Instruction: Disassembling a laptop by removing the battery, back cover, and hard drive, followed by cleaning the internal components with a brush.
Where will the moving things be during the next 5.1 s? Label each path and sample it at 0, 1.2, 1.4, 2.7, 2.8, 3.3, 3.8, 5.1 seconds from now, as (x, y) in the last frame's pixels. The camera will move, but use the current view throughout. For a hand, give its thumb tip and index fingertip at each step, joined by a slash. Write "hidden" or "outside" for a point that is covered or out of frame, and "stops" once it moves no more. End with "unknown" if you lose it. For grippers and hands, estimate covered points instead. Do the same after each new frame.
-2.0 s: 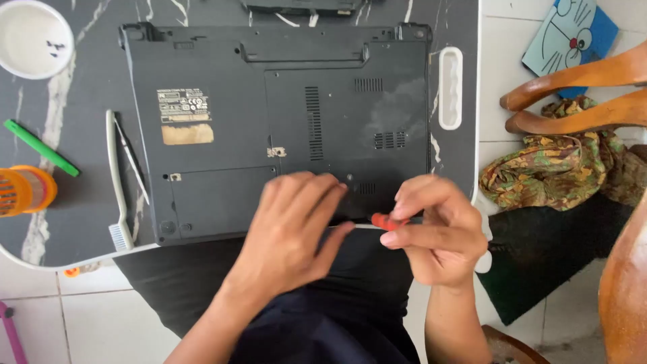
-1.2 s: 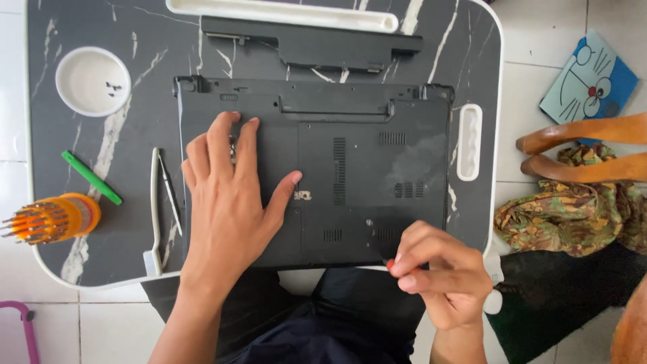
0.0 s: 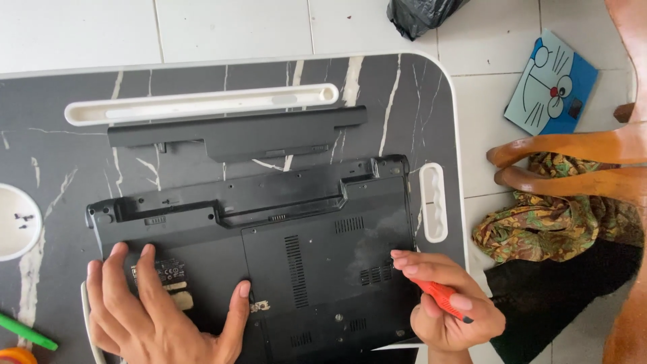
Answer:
red and black screwdriver: (437, 293) (402, 162) (402, 163) (418, 161) (419, 161) (418, 153) (418, 154) (425, 144)
left hand: (243, 280)/(149, 252) (383, 225)/(382, 158) (384, 224)/(384, 159) (389, 222)/(387, 152) (390, 224)/(387, 155) (390, 222)/(385, 155) (391, 222)/(387, 150) (390, 221)/(394, 151)
right hand: (428, 296)/(461, 297) (395, 159)/(409, 147) (376, 168)/(406, 148) (425, 150)/(416, 146) (427, 163)/(410, 147) (414, 146)/(411, 151) (395, 171)/(414, 144) (428, 142)/(421, 125)

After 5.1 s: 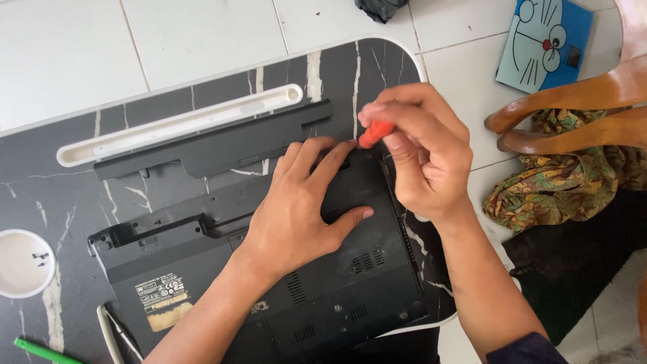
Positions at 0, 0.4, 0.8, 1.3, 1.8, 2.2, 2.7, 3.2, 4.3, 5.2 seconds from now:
red and black screwdriver: (376, 132) (387, 126) (404, 117) (396, 133) (399, 149) (435, 146) (89, 255) outside outside outside
left hand: (365, 213)/(356, 144) (364, 213)/(353, 148) (363, 214)/(355, 151) (319, 285)/(299, 224) (129, 282)/(61, 261) (136, 298)/(44, 286) (106, 309)/(28, 293) (109, 311)/(45, 285) (107, 320)/(29, 288) (90, 335)/(15, 301)
right hand: (380, 130)/(368, 115) (378, 137)/(388, 86) (396, 129)/(421, 75) (392, 141)/(420, 90) (406, 150)/(418, 107) (448, 145)/(437, 125) (106, 264)/(66, 218) outside (7, 290)/outside outside

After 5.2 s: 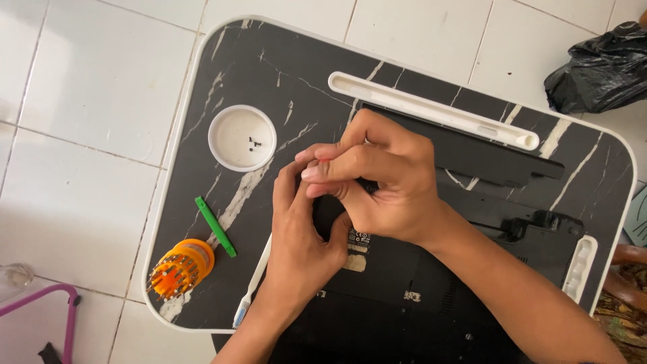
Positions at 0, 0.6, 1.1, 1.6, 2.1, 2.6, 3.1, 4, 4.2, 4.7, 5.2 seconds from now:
red and black screwdriver: (329, 168) (332, 150) hidden hidden hidden hidden hidden (319, 156) (319, 149) (319, 156) (332, 149)
left hand: (340, 220)/(332, 163) (327, 180)/(330, 147) (315, 174)/(330, 155) (307, 184)/(310, 148) (312, 206)/(311, 172) (319, 203)/(314, 178) (316, 206)/(314, 182) (312, 190)/(302, 138) (313, 189)/(296, 134) (313, 188)/(299, 131) (318, 189)/(304, 129)
right hand: (311, 176)/(315, 181) (336, 152)/(317, 142) (333, 166)/(338, 157) (327, 167)/(342, 164) (314, 151)/(319, 159) (318, 151)/(337, 164) (320, 151)/(332, 166) (328, 167)/(299, 148) (330, 152)/(284, 139) (333, 160)/(287, 150) (340, 147)/(306, 133)

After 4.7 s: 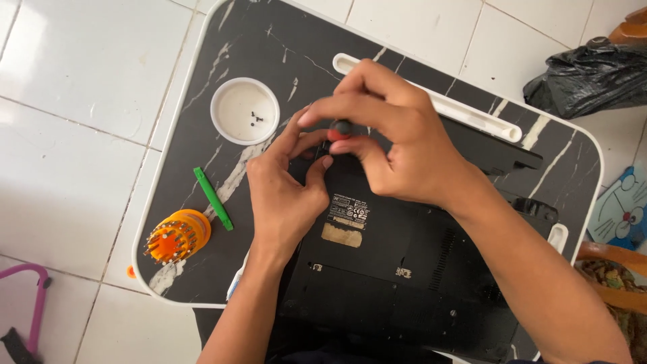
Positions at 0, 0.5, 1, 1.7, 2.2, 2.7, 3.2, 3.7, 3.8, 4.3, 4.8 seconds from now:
red and black screwdriver: (338, 132) (353, 125) (357, 131) (361, 132) (361, 125) (364, 126) (365, 124) (365, 123) (366, 127) (377, 119) (380, 119)
left hand: (319, 169)/(312, 108) (324, 171)/(317, 107) (328, 170)/(314, 106) (331, 169)/(325, 112) (331, 170)/(325, 111) (332, 170)/(328, 112) (332, 174)/(326, 114) stops
right hand: (348, 139)/(308, 123) (359, 125)/(332, 106) (333, 156)/(338, 125) (336, 148)/(346, 126) (366, 134)/(344, 93) (338, 152)/(345, 119) (362, 130)/(350, 112) (363, 135)/(347, 109) (344, 143)/(347, 120) (360, 134)/(357, 83) (364, 136)/(359, 94)

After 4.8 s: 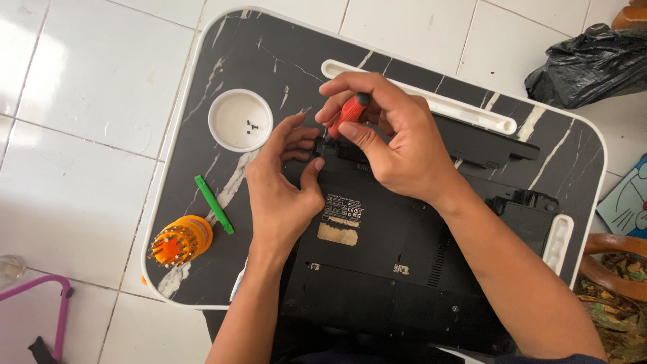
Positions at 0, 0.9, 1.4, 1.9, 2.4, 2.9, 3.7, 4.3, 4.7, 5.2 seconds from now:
red and black screwdriver: (348, 114) (621, 221) (633, 231) (619, 220) (600, 256) (601, 287) outside outside (540, 361) (539, 354)
left hand: (314, 172)/(304, 117) (373, 194)/(348, 143) (375, 188)/(349, 135) (368, 190)/(352, 137) (365, 192)/(342, 135) (357, 193)/(350, 142) (423, 220)/(417, 191) (419, 221)/(416, 190) (419, 220)/(418, 190) (502, 340)/(523, 321)
right hand: (336, 131)/(325, 92) outside outside outside (633, 259)/(625, 237) (617, 289)/(622, 273) outside (531, 363)/outside (514, 346)/(532, 362) (525, 348)/outside

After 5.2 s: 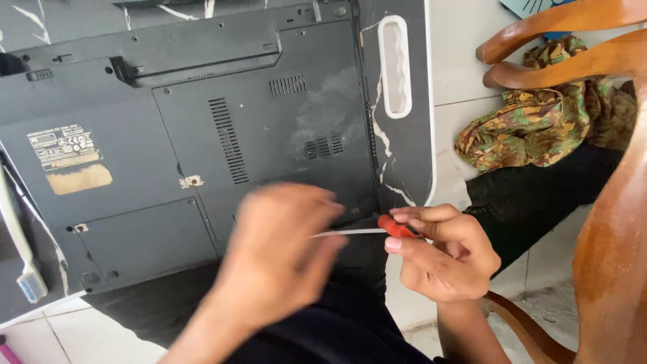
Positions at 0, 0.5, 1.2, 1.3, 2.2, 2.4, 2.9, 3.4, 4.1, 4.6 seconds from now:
red and black screwdriver: (397, 229) (400, 240) (399, 258) (399, 256) (395, 234) (396, 234) (397, 236) (393, 230) (408, 244) (406, 248)
left hand: (334, 239)/(336, 210) (361, 241)/(392, 212) (368, 227)/(388, 198) (367, 226)/(383, 194) (363, 225)/(365, 183) (360, 225)/(365, 183) (364, 224)/(367, 185) (366, 236)/(387, 194) (377, 227)/(382, 223) (375, 227)/(389, 215)
right hand: (385, 228)/(392, 245) (385, 240)/(385, 255) (393, 240)/(381, 241) (398, 236)/(400, 244) (368, 270)/(381, 253) (398, 244)/(392, 245) (377, 274)/(386, 254) (398, 244)/(392, 256) (371, 257)/(388, 232) (395, 242)/(383, 239)

